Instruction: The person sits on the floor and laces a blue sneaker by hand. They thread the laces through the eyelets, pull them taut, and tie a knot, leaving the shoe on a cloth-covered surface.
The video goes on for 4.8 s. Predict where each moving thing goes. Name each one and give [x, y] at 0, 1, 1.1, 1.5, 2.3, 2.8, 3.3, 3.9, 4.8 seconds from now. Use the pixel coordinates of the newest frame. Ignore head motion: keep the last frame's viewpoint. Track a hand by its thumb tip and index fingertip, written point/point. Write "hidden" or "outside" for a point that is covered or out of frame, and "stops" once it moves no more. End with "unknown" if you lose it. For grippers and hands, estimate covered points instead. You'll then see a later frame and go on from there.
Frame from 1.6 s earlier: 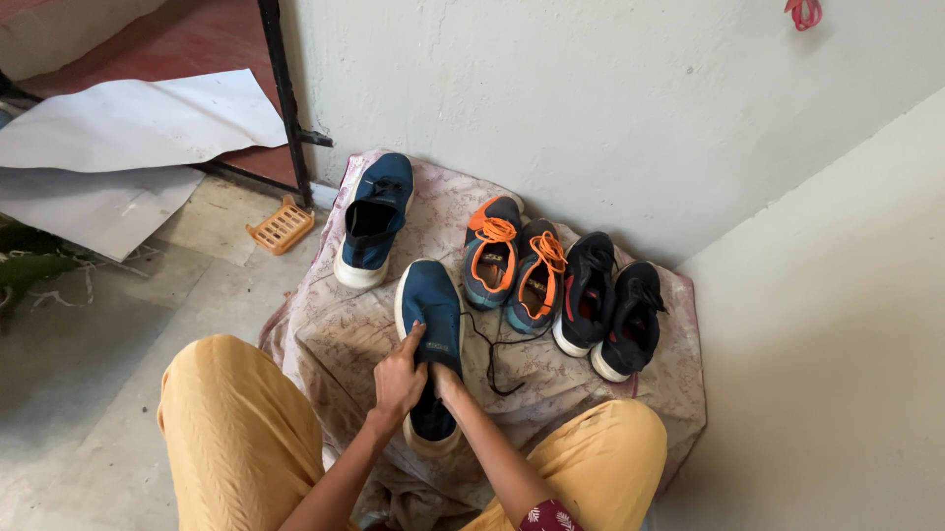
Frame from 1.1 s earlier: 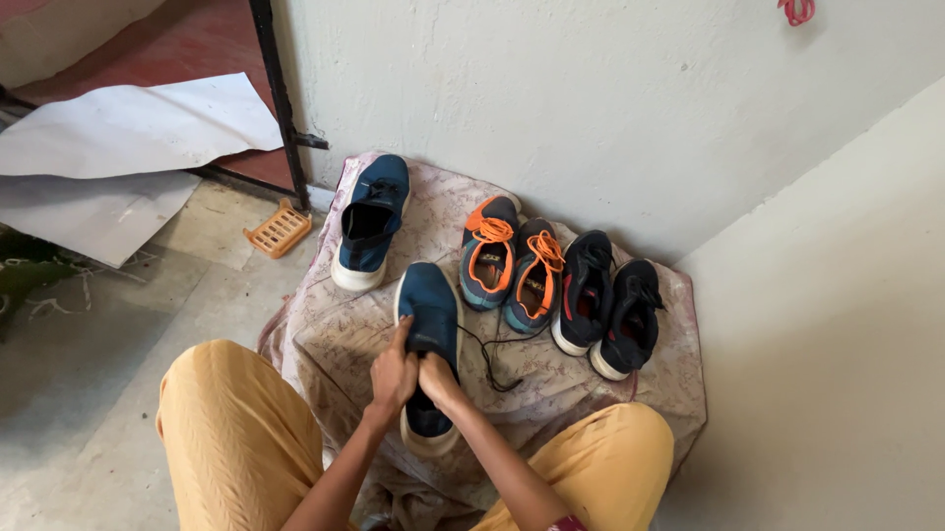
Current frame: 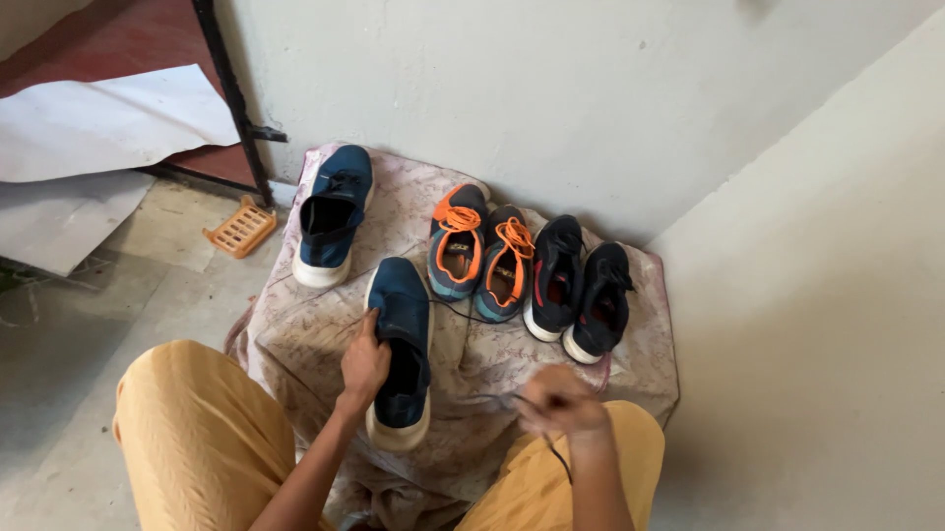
blue sneaker with white sole: [397, 351] [387, 334] [384, 334] [381, 334] [359, 323] [381, 329] stops
black shoelace: [495, 395] [438, 305] [448, 298] [495, 302] [516, 321] [493, 386] [495, 387] [449, 353] [454, 356]
left hand: [380, 341]/[373, 305] [359, 341]/[380, 300] [352, 339]/[373, 299] [345, 331]/[371, 297] [333, 322]/[368, 295] [371, 310]/[404, 306] [390, 302]/[359, 292] [387, 303]/[397, 309] [387, 286]/[399, 297]
right hand: [532, 432]/[527, 437] [458, 318]/[462, 315] [504, 304]/[506, 300] [643, 326]/[631, 314] [722, 340]/[696, 340] [646, 326]/[642, 310] [543, 319]/[548, 291] [445, 353]/[447, 351] [433, 344]/[439, 345]

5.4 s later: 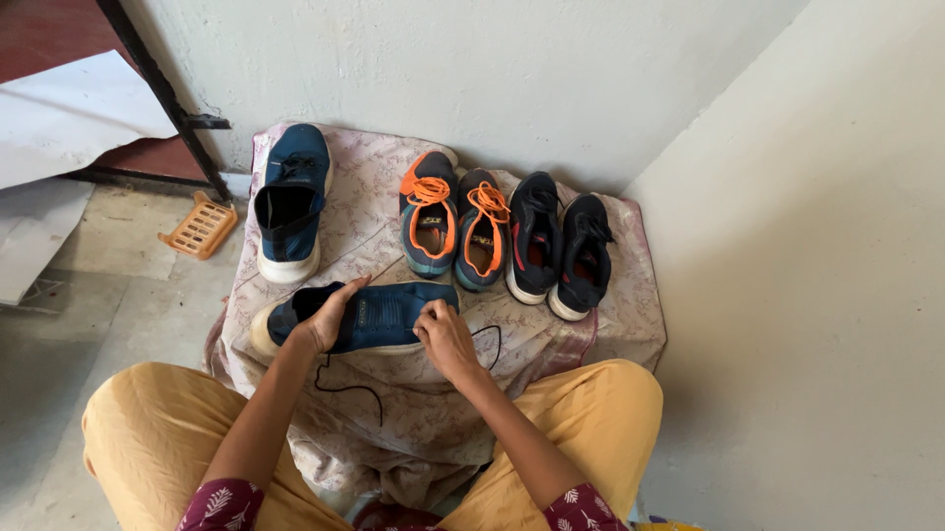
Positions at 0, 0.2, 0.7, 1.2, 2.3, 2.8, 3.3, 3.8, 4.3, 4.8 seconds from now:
left hand: [363, 276]/[376, 284] [366, 277]/[373, 282] [378, 314]/[384, 317] [397, 334]/[381, 324] [397, 327]/[390, 318] stops

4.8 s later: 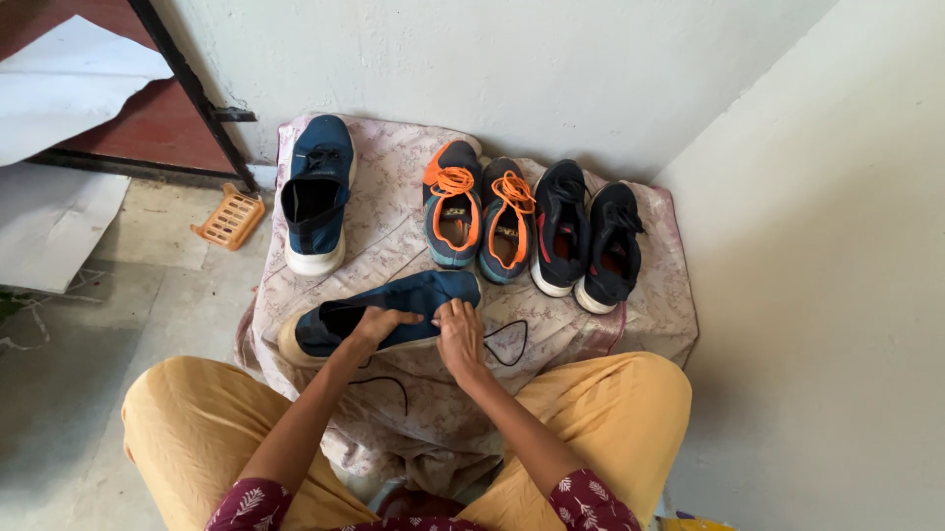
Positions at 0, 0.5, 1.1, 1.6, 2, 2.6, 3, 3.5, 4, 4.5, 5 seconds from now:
blue sneaker with white sole: [381, 314] [381, 313] [377, 314] [379, 316] [375, 319] [381, 320] [386, 319] [392, 323] [419, 325] stops
black shoelace: [462, 333] [463, 331] [460, 333] [460, 333] [464, 335] [440, 342] [389, 381] [416, 400] [435, 412] [450, 376] [448, 381]
left hand: [420, 320]/[412, 312] [421, 322]/[408, 317] [416, 321]/[413, 314] [417, 323]/[411, 317] [399, 311]/[402, 311] [404, 312]/[394, 302] [405, 309]/[393, 297] [410, 310]/[401, 303] [410, 320]/[428, 322] [404, 312]/[423, 304] [395, 310]/[413, 300]
right hand: [443, 323]/[440, 316] [441, 310]/[441, 314] [436, 319]/[436, 307] [430, 312]/[440, 310] [413, 323]/[420, 319] [364, 371]/[358, 378] [308, 478]/[310, 477] [327, 488]/[326, 489] [410, 386]/[425, 379] [438, 309]/[448, 304] [428, 335]/[439, 330]

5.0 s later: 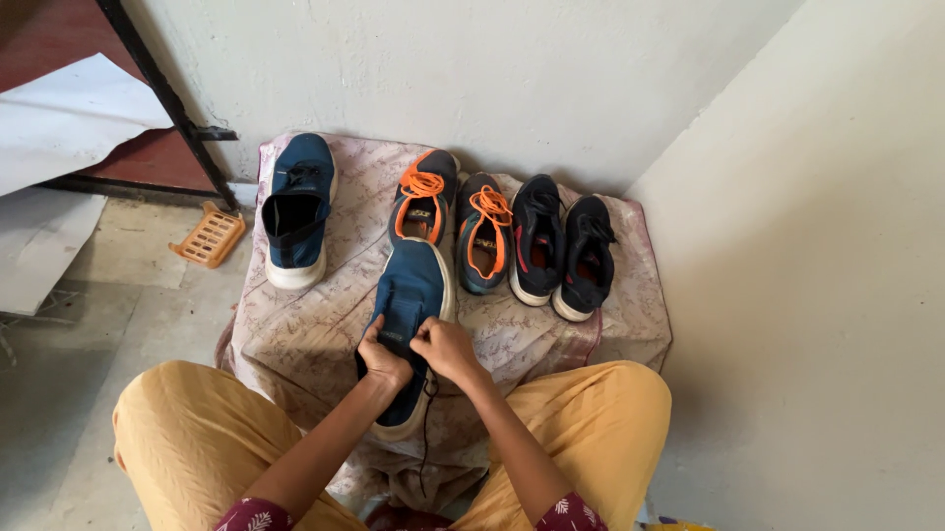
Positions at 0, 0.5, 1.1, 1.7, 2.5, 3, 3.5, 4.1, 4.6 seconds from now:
blue sneaker with white sole: [408, 333] [395, 328] [396, 328] [397, 334] [404, 342] [386, 325] [395, 336] [398, 331] [392, 322]
black shoelace: [433, 386] [427, 383] [426, 390] [425, 397] [436, 388] [430, 356] [444, 350] [445, 330] [439, 329]
left hand: [380, 318]/[398, 308] [360, 315]/[381, 302] [402, 342]/[406, 343] [375, 352]/[381, 304] [381, 350]/[381, 310] [387, 346]/[360, 315] [396, 344]/[354, 306] [388, 337]/[362, 303] [375, 323]/[369, 289]
right hand: [413, 341]/[423, 337] [409, 330]/[420, 326] [405, 335]/[418, 319] [410, 333]/[418, 315] [435, 342]/[439, 339] [411, 369]/[401, 343] [404, 367]/[408, 358] [455, 336]/[446, 321] [450, 334]/[447, 323]

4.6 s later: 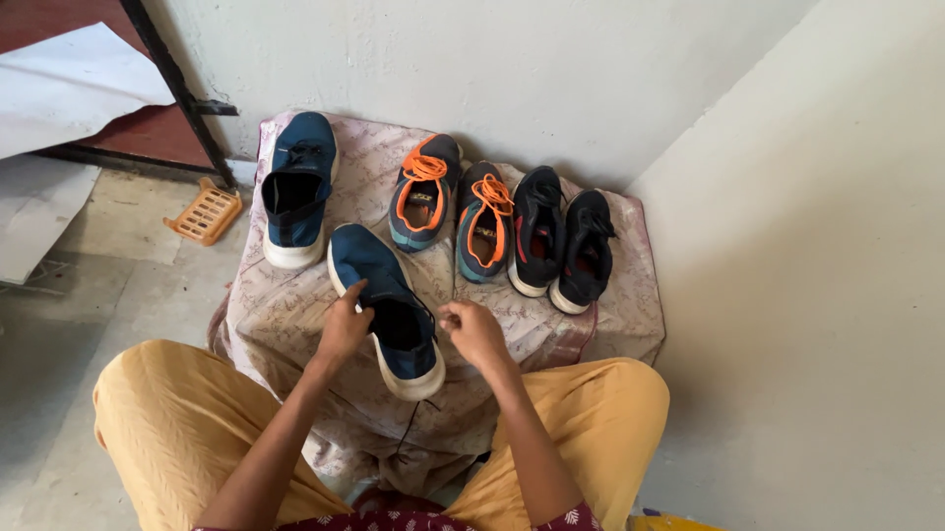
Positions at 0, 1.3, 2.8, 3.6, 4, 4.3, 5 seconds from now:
blue sneaker with white sole: [385, 308] [387, 315] [415, 328] stops
black shoelace: [433, 317] [488, 311] [447, 336] [401, 320] stops
left hand: [368, 308]/[363, 274] [369, 315]/[366, 282] [429, 341]/[413, 320] [392, 314]/[381, 302] stops
right hand: [443, 323]/[441, 311] [655, 313]/[642, 297] [424, 317]/[405, 305] [417, 311]/[401, 304] stops

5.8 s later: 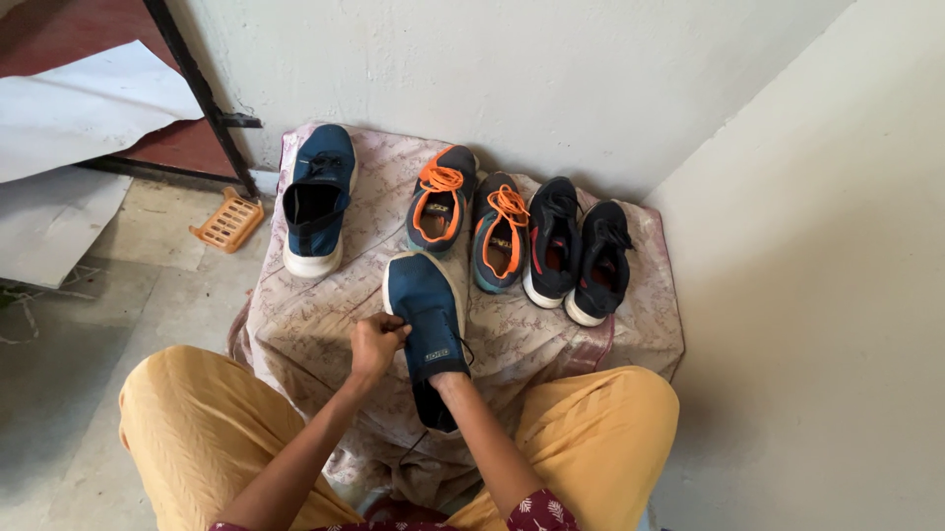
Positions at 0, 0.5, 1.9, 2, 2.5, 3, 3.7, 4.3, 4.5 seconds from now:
blue sneaker with white sole: [431, 341] [430, 341] [416, 332] [416, 332] [426, 332] [429, 334] [395, 342] stops
black shoelace: [413, 329] [407, 324] [409, 305] [425, 300] [488, 306] [495, 299] [461, 348] [436, 347] [436, 342]
left hand: [407, 326]/[401, 321] [403, 321]/[396, 311] [405, 293]/[408, 284] [411, 309]/[395, 270] [433, 343]/[373, 287] [422, 345]/[382, 293] [374, 348]/[360, 303] [376, 336]/[375, 291] [373, 330]/[377, 292]
right hand: [427, 318]/[416, 313] [434, 316]/[419, 309] [411, 303]/[405, 289] [428, 293]/[421, 280] [574, 299]/[569, 275] [616, 299]/[610, 277] [570, 292]/[565, 275] [422, 315]/[426, 310] [432, 314]/[437, 314]

